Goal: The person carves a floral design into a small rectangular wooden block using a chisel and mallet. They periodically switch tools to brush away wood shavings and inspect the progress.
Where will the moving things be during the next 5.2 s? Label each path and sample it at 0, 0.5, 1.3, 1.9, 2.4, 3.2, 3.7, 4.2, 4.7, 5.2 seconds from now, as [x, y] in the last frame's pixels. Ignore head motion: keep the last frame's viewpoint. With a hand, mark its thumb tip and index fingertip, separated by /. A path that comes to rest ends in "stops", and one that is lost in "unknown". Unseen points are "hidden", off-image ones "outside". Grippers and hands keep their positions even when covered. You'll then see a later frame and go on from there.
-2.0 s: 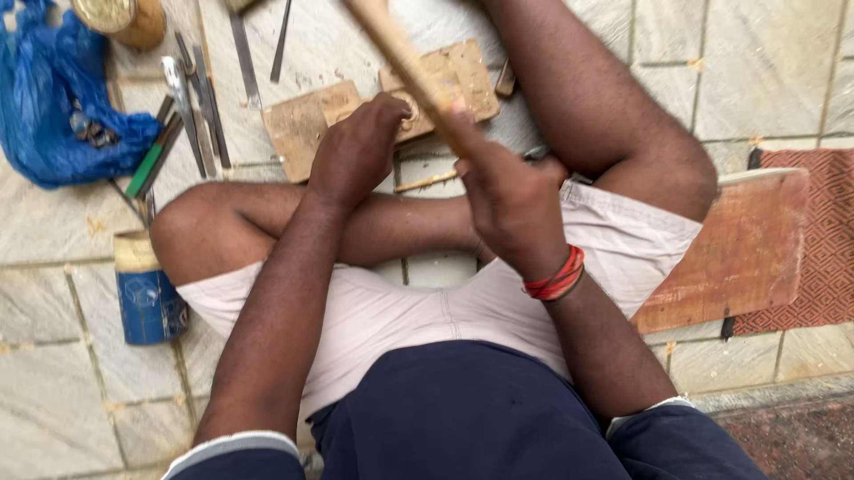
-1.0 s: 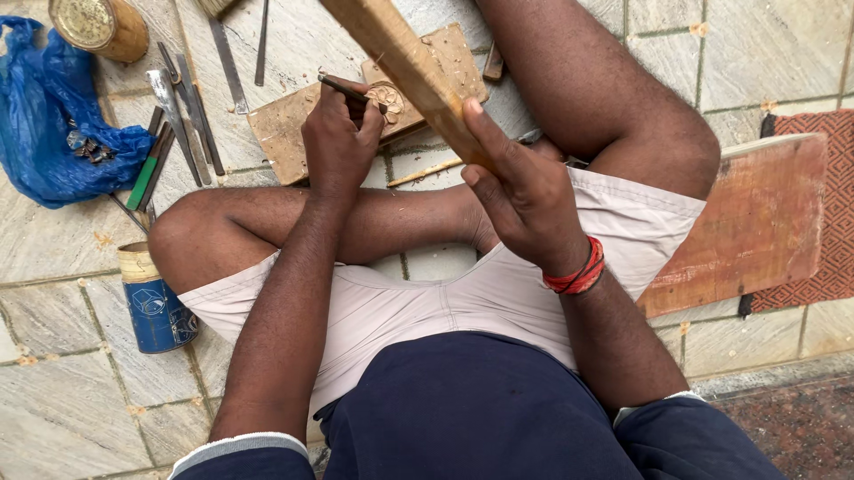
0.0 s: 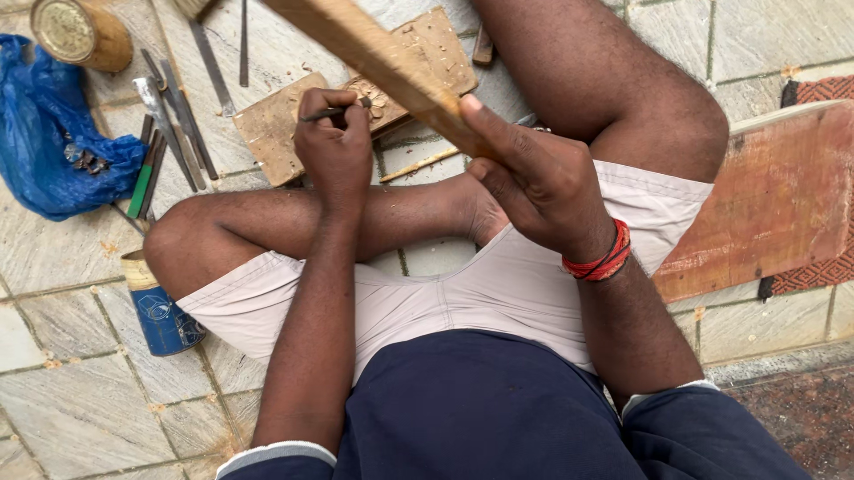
flat wooden mallet stick: [380, 60] [298, 73] [448, 73] [439, 79] [355, 76] [457, 70] [437, 78] [369, 91] [350, 74] [391, 82]
short thin metal chisel: [334, 112] [331, 104] [328, 92] [349, 87] [337, 91] [318, 97] [323, 104] [339, 101] [368, 99] [344, 82]
left hand: [351, 106]/[351, 105] [363, 100]/[353, 90] [354, 100]/[344, 86] [367, 97]/[359, 86] [364, 105]/[357, 84] [353, 96]/[346, 94] [349, 97]/[345, 102] [358, 98]/[354, 90] [363, 105]/[360, 93] [367, 95]/[359, 86]
right hand: [469, 167]/[478, 108] [452, 149]/[407, 119] [473, 142]/[488, 81] [466, 146]/[478, 90] [428, 168]/[424, 123] [471, 142]/[490, 81] [459, 155]/[473, 96] [440, 179]/[429, 158] [432, 162]/[416, 117] [450, 175]/[458, 130]

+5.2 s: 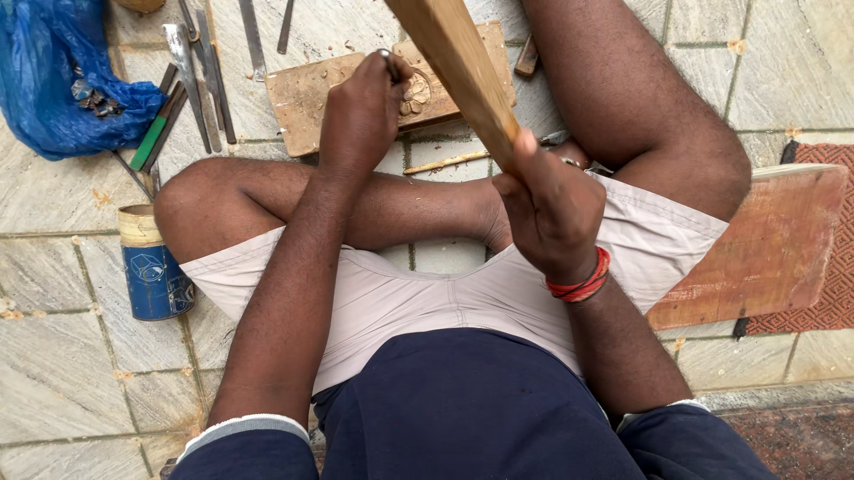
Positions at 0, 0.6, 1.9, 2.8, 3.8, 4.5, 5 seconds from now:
flat wooden mallet stick: [460, 69] [473, 69] [552, 39] [539, 41] [524, 63] [539, 49] [515, 44]
short thin metal chisel: [391, 65] [393, 65] [283, 11] outside stops
wooden block with floral carving: [411, 92] [411, 92] [411, 92] [408, 111] [404, 81] [417, 80] [417, 80]
left hand: [404, 83]/[398, 72] [403, 84]/[400, 68] [245, 38]/[255, 19] [331, 157]/[326, 68] [360, 149]/[285, 43] [259, 100]/[268, 42] [125, 181]/[99, 176]
right hand: [496, 172]/[525, 127] [503, 169]/[530, 112] [543, 139]/[578, 88] [530, 149]/[566, 90] [516, 199]/[558, 129] [517, 169]/[559, 108] [505, 162]/[540, 100]

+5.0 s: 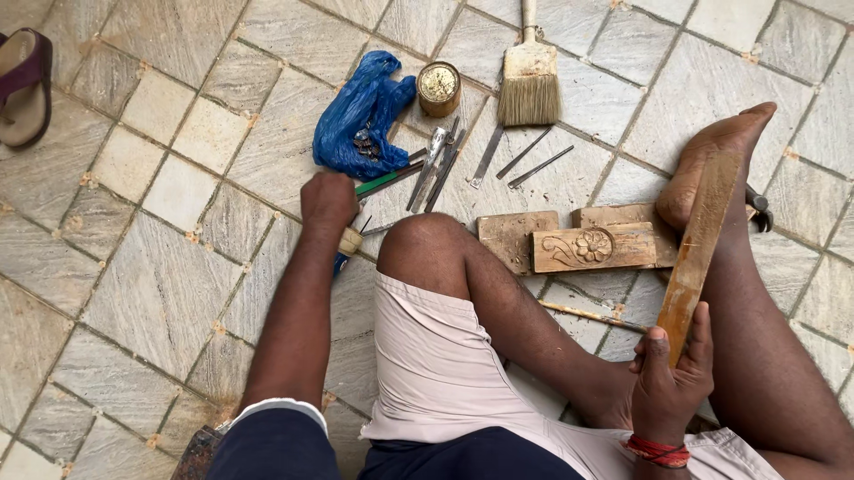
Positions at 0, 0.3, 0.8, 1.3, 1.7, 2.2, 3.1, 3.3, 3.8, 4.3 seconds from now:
flat wooden mallet stick: [698, 257] [705, 263] [703, 261] [693, 264] [694, 264] [670, 267] [681, 264] [698, 264] [716, 262] [716, 258]
long dark metal chisel: hidden hidden [385, 194] [427, 168] [422, 156] [427, 224] [495, 185] [568, 190] [631, 213] [636, 225]
left hand: [356, 206]/[345, 195] [360, 207]/[354, 200] [397, 162]/[389, 165] [423, 133]/[419, 134] [410, 108]/[388, 89] [401, 240]/[397, 231] [506, 223]/[514, 216] [567, 228]/[573, 218] [611, 236]/[614, 231] [609, 246]/[614, 242]
right hand: [656, 331]/[701, 302] [664, 332]/[708, 306] [662, 333]/[704, 306] [658, 336]/[702, 306] [660, 337]/[701, 309] [645, 337]/[684, 308] [664, 337]/[687, 308] [675, 344]/[702, 314] [695, 350]/[738, 322] [707, 314]/[746, 269]

